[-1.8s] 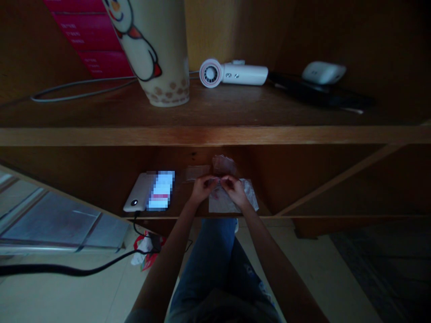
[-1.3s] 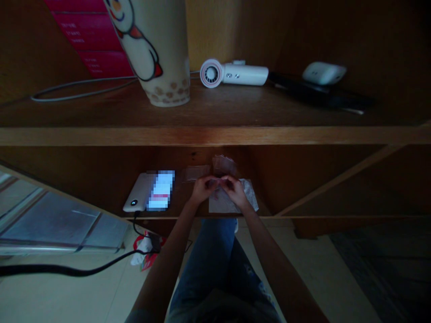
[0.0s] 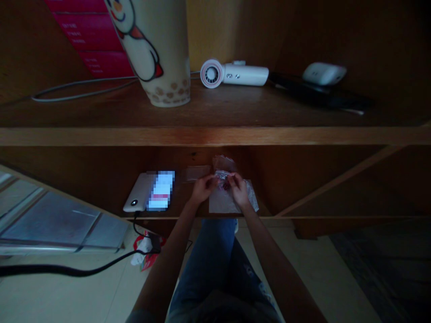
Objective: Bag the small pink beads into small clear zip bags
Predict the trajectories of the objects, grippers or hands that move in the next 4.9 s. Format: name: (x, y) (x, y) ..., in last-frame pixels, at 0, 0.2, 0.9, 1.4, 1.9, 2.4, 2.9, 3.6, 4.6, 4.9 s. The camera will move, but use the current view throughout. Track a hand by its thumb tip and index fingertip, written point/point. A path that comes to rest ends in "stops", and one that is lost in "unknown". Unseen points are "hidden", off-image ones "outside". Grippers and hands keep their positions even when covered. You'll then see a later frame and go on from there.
small clear zip bag: (222, 179) (222, 178) (220, 173) (223, 169) (230, 166) stops
left hand: (218, 181)/(219, 179) (218, 180)/(219, 180) (216, 178)/(211, 168) (214, 176)/(210, 173) (208, 173)/(207, 171) (209, 173)/(209, 172) (208, 173)/(208, 172) (217, 188)/(221, 187) (209, 179)/(210, 173) (212, 179)/(210, 172)
right hand: (230, 176)/(227, 180) (230, 176)/(227, 178) (226, 179)/(231, 174) (225, 179)/(225, 179) (233, 175)/(231, 172) (233, 175)/(232, 170) unknown

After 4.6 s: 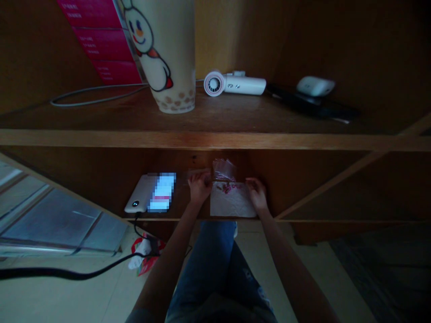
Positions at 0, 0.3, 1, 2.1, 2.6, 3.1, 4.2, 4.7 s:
left hand: (209, 182)/(210, 175) (212, 182)/(210, 175) (209, 182)/(208, 171) (222, 189)/(225, 187) (228, 194)/(221, 172) (228, 196)/(223, 176) (222, 187)/(223, 182) (221, 187)/(223, 184)
right hand: (248, 181)/(246, 180) (248, 181)/(246, 180) (248, 182)/(246, 181) (224, 181)/(224, 181) (228, 184)/(227, 184) (226, 186)/(225, 187) (231, 184)/(230, 187) (243, 187)/(240, 186)

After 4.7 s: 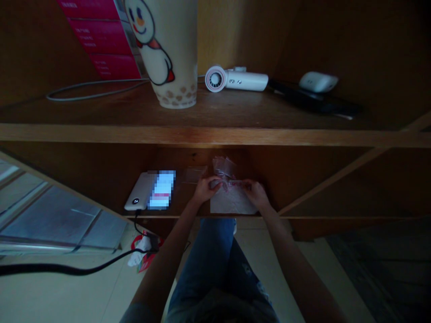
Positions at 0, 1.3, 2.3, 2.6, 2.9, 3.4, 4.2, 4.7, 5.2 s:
right hand: (243, 185)/(239, 184) (233, 181)/(230, 182) (241, 185)/(239, 182) (243, 182)/(238, 182) (242, 182)/(238, 183) (235, 184)/(233, 184) (242, 185)/(238, 183) (241, 184)/(238, 184) (233, 188)/(230, 187)

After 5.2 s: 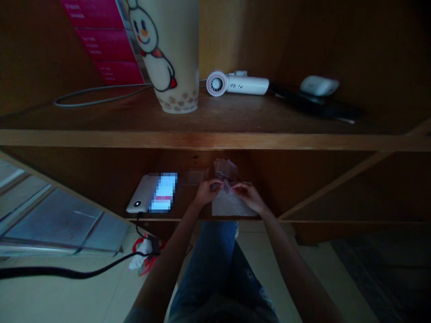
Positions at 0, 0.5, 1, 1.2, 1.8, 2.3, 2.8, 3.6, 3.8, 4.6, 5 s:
left hand: (221, 186)/(224, 185) (221, 186)/(224, 185) (221, 185)/(223, 184) (220, 185)/(223, 183) (221, 185)/(224, 183) (223, 185)/(226, 183) (222, 185)/(225, 183) (221, 185)/(223, 183) (222, 185)/(223, 183) (222, 185)/(225, 184) (216, 180)/(218, 178)
right hand: (235, 191)/(232, 190) (233, 190)/(230, 189) (243, 184)/(240, 182) (240, 187)/(238, 185) (239, 187)/(236, 187) (236, 188)/(233, 189) (239, 185)/(235, 185) (239, 185)/(237, 186) (239, 185)/(237, 186) (235, 189)/(233, 189) (235, 188)/(232, 188)

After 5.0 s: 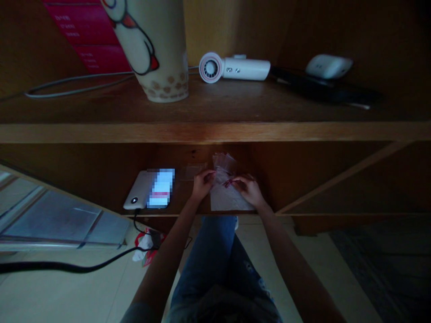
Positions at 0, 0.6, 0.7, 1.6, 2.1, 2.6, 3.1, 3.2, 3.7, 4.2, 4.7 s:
left hand: (215, 175)/(217, 173) (215, 176)/(218, 174) (215, 175)/(218, 174) (220, 179)/(222, 178) (220, 179)/(222, 177) (219, 179)/(220, 176) (222, 182)/(221, 178) (222, 182)/(221, 178) (224, 185)/(222, 178) (220, 179)/(220, 177) (221, 180)/(222, 179)

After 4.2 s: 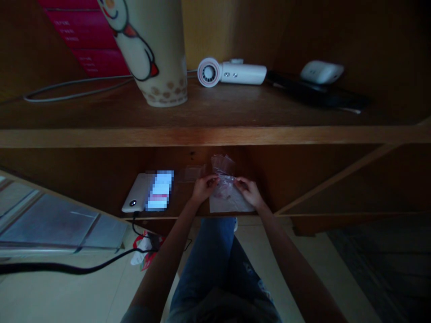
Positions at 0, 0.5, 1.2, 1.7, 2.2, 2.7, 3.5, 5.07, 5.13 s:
small clear zip bag with pink beads: (226, 182) (226, 182) (227, 185) (229, 187) (232, 185) (232, 183) (236, 176) (225, 162) (225, 162)
left hand: (219, 180)/(219, 179) (220, 182)/(221, 181) (226, 180)/(228, 181) (232, 183)/(230, 184) (232, 178)/(233, 179) (230, 176)/(231, 179) (234, 176)/(233, 176) (223, 161)/(221, 159) (222, 161)/(220, 159)
right hand: (235, 182)/(233, 183) (234, 183)/(232, 184) (235, 182)/(232, 182) (235, 182)/(233, 184) (238, 180)/(238, 183) (240, 179)/(239, 181) (249, 173)/(245, 173) (233, 181)/(234, 170) (233, 181)/(234, 170)

